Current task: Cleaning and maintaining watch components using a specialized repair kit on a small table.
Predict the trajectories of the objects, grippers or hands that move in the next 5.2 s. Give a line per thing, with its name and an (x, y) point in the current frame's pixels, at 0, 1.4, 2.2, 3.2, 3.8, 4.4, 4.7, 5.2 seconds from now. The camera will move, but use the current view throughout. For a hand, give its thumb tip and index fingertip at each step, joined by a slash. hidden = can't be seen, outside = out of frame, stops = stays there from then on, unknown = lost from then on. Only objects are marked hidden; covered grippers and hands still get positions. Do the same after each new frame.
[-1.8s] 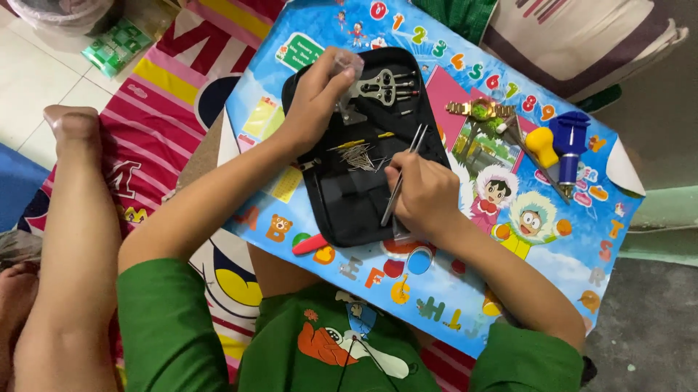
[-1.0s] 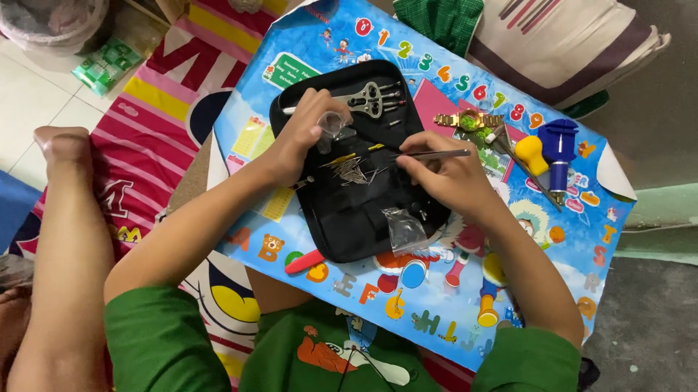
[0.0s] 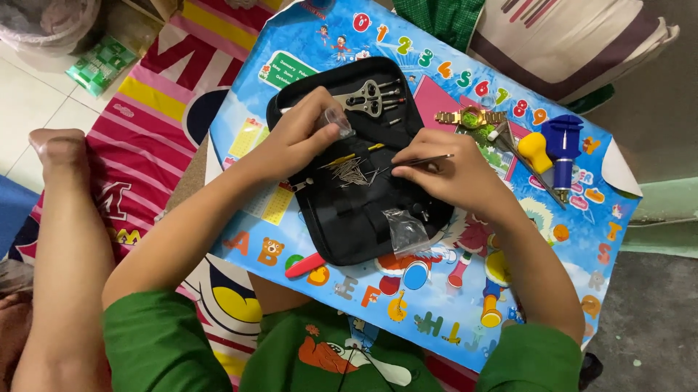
metal tweezers: (418, 162) (407, 158) (418, 144) (437, 144) (427, 160) (413, 160) (440, 139) (429, 137)
small clear plastic vial: (336, 122) (340, 144) (343, 146) (357, 170) (352, 162) (348, 162) (354, 170) (357, 177)
left hand: (337, 126)/(344, 121) (346, 156)/(352, 138) (347, 158)/(352, 141) (359, 182)/(366, 158) (352, 174)/(358, 143) (353, 173)/(357, 144) (356, 179)/(363, 155) (359, 189)/(367, 163)
right hand: (397, 170)/(394, 164) (388, 166)/(387, 167) (390, 156)/(394, 162) (402, 146)/(396, 148) (394, 166)/(400, 165) (384, 170)/(392, 171) (416, 145)/(411, 156) (416, 134)/(399, 149)

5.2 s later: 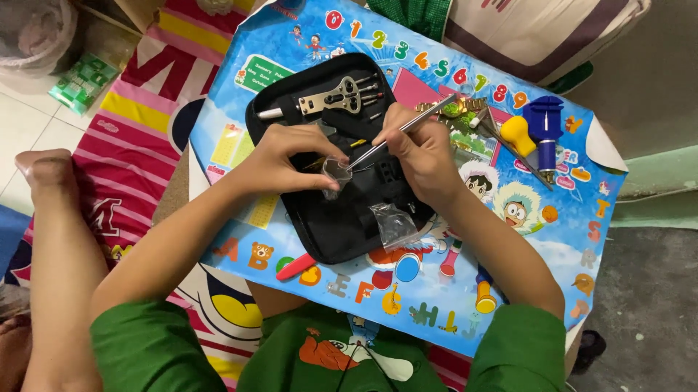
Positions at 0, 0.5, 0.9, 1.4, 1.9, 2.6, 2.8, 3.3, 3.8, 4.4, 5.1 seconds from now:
metal tweezers: (401, 131) (425, 127) (390, 152) (395, 141) (410, 124) (405, 133) (398, 133) (402, 135) (393, 146) (417, 138) (399, 166)
right hand: (387, 129)/(373, 145) (402, 136)/(397, 137) (367, 159)/(375, 154) (371, 155)/(379, 153) (383, 142)/(387, 149) (380, 144)/(379, 152) (373, 143)/(370, 154) (375, 152)/(381, 150) (364, 156)/(374, 156) (388, 143)/(387, 140) (363, 175)/(360, 172)

